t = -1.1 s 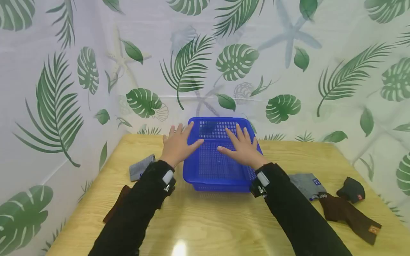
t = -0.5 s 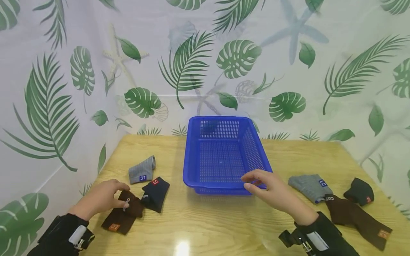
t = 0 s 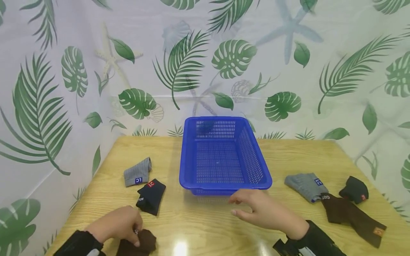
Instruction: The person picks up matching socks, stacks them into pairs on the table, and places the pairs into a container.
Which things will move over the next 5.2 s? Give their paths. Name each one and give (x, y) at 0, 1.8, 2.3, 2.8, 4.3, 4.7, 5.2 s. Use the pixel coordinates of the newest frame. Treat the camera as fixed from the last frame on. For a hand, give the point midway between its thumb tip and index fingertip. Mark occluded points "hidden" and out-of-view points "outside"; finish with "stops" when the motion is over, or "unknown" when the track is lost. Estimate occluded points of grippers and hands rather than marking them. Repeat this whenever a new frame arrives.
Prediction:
brown sock with orange label: (138, 244) (220, 226) (216, 221) (220, 222) (221, 220) (222, 229) (221, 233)
left hand: (150, 227) (198, 225) unknown

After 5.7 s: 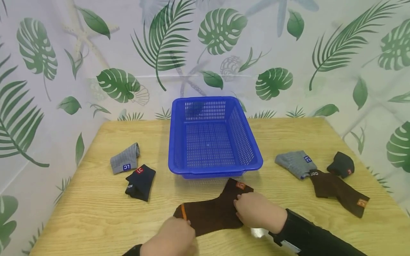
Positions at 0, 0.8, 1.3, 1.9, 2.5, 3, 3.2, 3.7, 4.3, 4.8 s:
brown sock with orange label: (217, 213) (214, 208) (214, 207) (212, 209) (210, 207) (215, 211) stops
brown sock with orange label: (337, 189) (337, 189) (337, 189) (337, 189) (337, 189) (337, 189) (324, 189) (326, 195) (249, 203) (218, 200)
left hand: (197, 230) (207, 227) (217, 197) (213, 196) (199, 194) (197, 200) (201, 198) (199, 201) (238, 175) (214, 178)
right hand: (240, 204) (235, 223) (217, 199) (219, 197) (233, 194) unknown

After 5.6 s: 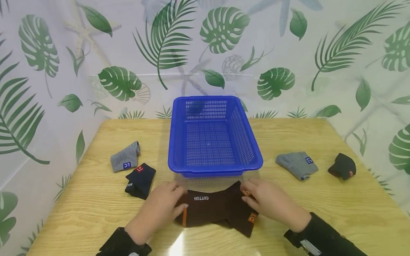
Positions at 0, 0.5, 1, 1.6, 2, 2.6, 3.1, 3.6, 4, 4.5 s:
brown sock with orange label: (218, 208) (215, 209) (215, 191) (214, 203) (212, 204) (212, 200) (212, 203) (211, 202) (214, 207) (211, 203)
left hand: (194, 197) (190, 210) (189, 184) (188, 187) (188, 189) (216, 219) (197, 204) (194, 189) (211, 191) (187, 187)
right hand: (245, 193) (250, 222) (262, 184) (248, 179) (243, 178) (228, 217) (244, 203) (246, 187) (224, 187) (248, 182)

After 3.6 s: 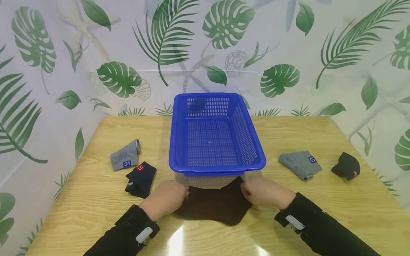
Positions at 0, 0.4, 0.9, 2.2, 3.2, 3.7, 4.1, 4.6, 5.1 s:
brown sock with orange label: (213, 203) (216, 208) (214, 204) (227, 196) (213, 134) (214, 141) (214, 142) stops
left hand: (195, 189) (213, 191) (188, 187) (190, 198) (205, 150) (208, 156) unknown
right hand: (248, 187) (226, 187) (250, 182) (261, 163) (227, 109) (222, 114) (219, 113) (231, 146) (243, 190)

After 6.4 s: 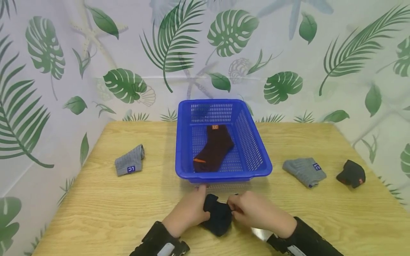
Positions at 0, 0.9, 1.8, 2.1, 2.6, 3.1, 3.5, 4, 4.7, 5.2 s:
dark navy sock with red label: (352, 174) (352, 174) (352, 174) (352, 174) (348, 172) (345, 173) (328, 160) (257, 197) (228, 214) (222, 215)
left hand: (213, 193) (197, 212) unknown
right hand: (237, 205) (239, 225) (237, 226) (262, 203) (342, 172) (346, 164) (336, 148) (273, 183) (265, 200) (252, 195)

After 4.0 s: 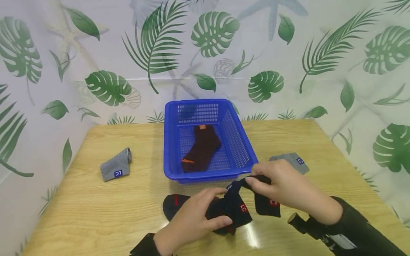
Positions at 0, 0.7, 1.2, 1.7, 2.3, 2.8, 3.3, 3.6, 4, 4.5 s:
dark navy sock with red label: (242, 192) (216, 210) (211, 213) (209, 210) (209, 209) (207, 205) (209, 207) stops
left hand: (232, 197) (191, 192) (187, 193) (187, 194) (194, 196) (213, 234) (207, 216) (199, 215) (196, 217) (193, 197)
right hand: (257, 178) (251, 194) (240, 191) (239, 189) (233, 196) (225, 232) (229, 217) (229, 202) (232, 206) (236, 193)

